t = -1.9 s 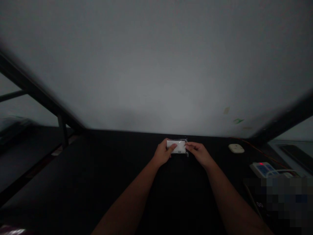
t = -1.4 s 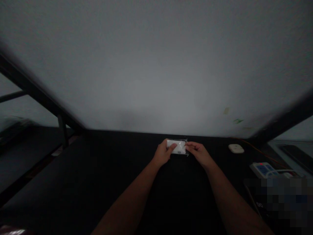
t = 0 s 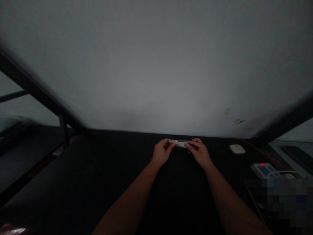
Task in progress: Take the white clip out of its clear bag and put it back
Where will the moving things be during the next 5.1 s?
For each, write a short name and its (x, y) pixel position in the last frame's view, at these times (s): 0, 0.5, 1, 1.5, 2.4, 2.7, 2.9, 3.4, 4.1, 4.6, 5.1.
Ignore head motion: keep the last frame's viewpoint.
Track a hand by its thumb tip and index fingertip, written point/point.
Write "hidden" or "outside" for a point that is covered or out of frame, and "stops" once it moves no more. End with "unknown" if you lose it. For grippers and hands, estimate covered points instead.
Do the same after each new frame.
left hand: (175, 143)/(174, 143) (171, 145)/(170, 138) (174, 146)/(164, 133) (174, 156)/(161, 138) (156, 183)/(149, 165) (154, 189)/(148, 169) (154, 190)/(148, 169) (154, 189)/(148, 169) (161, 178)/(151, 157) (173, 156)/(161, 136) (175, 148)/(171, 137)
right hand: (185, 144)/(184, 142) (183, 146)/(180, 144) (184, 142)/(192, 131) (186, 153)/(196, 138) (202, 196)/(204, 175) (204, 199)/(207, 178) (204, 199)/(207, 178) (203, 200)/(207, 177) (198, 187)/(207, 166) (183, 158)/(193, 141) (179, 147)/(183, 135)

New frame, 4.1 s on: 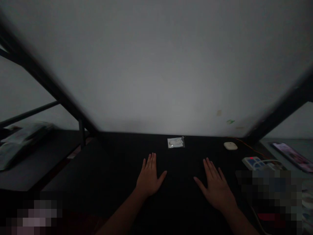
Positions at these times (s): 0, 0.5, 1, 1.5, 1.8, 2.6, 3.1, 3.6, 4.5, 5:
white clip: (176, 142) (176, 142) (177, 140) (177, 141) (177, 139) (179, 139) (180, 138) (179, 142) (186, 137) (193, 136)
left hand: (165, 171)/(156, 153) (175, 153)/(164, 136) (177, 146)/(173, 137) (176, 146)/(173, 138) (175, 142)/(174, 138) (172, 138)/(172, 140) (174, 137)/(174, 136) (174, 138)/(173, 139) (170, 136)/(169, 138) (172, 139)/(170, 140)
right hand: (196, 177)/(203, 159) (183, 154)/(191, 140) (179, 145)/(183, 135) (183, 144)/(182, 137) (184, 140)/(182, 137) (182, 143)/(178, 143) (185, 139)/(186, 141) (184, 139)/(184, 141) (190, 135)/(189, 138) (198, 133)/(196, 136)

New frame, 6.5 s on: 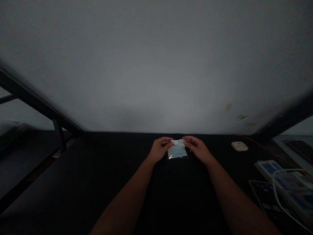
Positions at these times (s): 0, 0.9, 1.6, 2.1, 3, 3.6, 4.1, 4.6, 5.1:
clear plastic bag with white card: (178, 152) (178, 152) (178, 152) (178, 152) (178, 152) (178, 152) (177, 145) stops
white clip: (179, 142) (179, 141) (180, 142) (180, 145) (179, 140) (182, 137) (189, 134) (181, 140) (179, 143)
left hand: (175, 143)/(174, 140) (175, 143)/(173, 140) (174, 141)/(172, 146) (174, 139)/(172, 149) (174, 144)/(174, 139) (184, 163)/(177, 136) (179, 151)/(176, 139) (180, 150)/(177, 137) (181, 151)/(179, 142)
right hand: (184, 142)/(182, 138) (184, 145)/(182, 138) (185, 141)/(183, 141) (184, 141)/(190, 149) (186, 141)/(183, 138) (189, 137)/(189, 135) (196, 133)/(197, 132) (186, 139)/(185, 138) (184, 142)/(180, 142)

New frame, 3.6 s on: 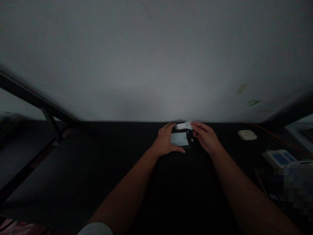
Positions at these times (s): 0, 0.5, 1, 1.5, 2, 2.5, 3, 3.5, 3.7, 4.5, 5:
clear plastic bag with white card: (180, 139) (178, 134) (179, 132) (179, 133) (179, 132) (178, 129) (178, 130) (180, 132) (180, 133) (178, 133) (177, 132)
white clip: (184, 125) (192, 122) (183, 129) (181, 132) (179, 133) hidden hidden hidden hidden (178, 132) (177, 131)
left hand: (185, 153)/(178, 125) (180, 141)/(177, 128) (182, 140)/(179, 126) (183, 140)/(180, 131) (181, 137)/(179, 127) (176, 131)/(177, 129) (177, 133)/(177, 133) (179, 134)/(179, 133) (179, 135)/(181, 134) (177, 135)/(177, 129) (176, 134)/(168, 122)
right hand: (192, 126)/(191, 124) (200, 121)/(200, 120) (188, 128)/(187, 127) (186, 131)/(182, 131) (184, 132)/(183, 130) (195, 122)/(191, 123) (188, 129)/(186, 126) (186, 131)/(185, 133) (186, 132)/(187, 134) (184, 131)/(181, 129) (180, 132)/(185, 120)

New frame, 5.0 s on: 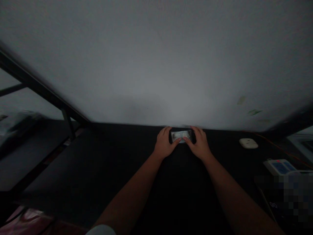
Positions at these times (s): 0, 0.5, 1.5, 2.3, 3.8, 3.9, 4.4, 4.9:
left hand: (180, 138)/(172, 127) (182, 146)/(170, 128) (159, 189)/(153, 166) (159, 187)/(154, 165) (173, 160)/(166, 142) (174, 156)/(168, 138) (177, 143)/(174, 131) (176, 140)/(176, 132)
right hand: (184, 136)/(189, 126) (189, 142)/(196, 128) (212, 197)/(220, 173) (210, 196)/(213, 176) (191, 154)/(198, 138) (190, 153)/(196, 137) (185, 144)/(189, 132) (188, 139)/(186, 132)

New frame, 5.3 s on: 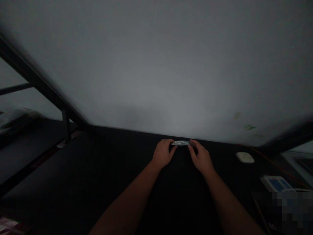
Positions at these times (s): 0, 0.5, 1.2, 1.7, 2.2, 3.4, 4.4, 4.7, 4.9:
clear plastic bag with white card: (181, 143) (181, 144) (181, 145) (180, 145) (185, 143) (182, 149) (176, 144) (180, 154) (180, 154)
white clip: (181, 142) hidden hidden hidden (184, 144) (182, 149) (202, 138) (187, 146) (184, 148)
left hand: (176, 146)/(175, 142) (176, 144)/(173, 148) (175, 142)/(173, 147) (174, 142)/(173, 146) (174, 144)/(177, 140) (176, 144)/(173, 148) (170, 138)/(169, 140) (175, 143)/(175, 141) (179, 147)/(180, 140)
right hand: (189, 145)/(188, 140) (187, 146)/(190, 142) (194, 144)/(193, 149) (191, 149)/(187, 149) (194, 143)/(190, 143) (185, 152)/(184, 151) (206, 139)/(205, 140) (189, 148)/(193, 145) (187, 150)/(190, 147)

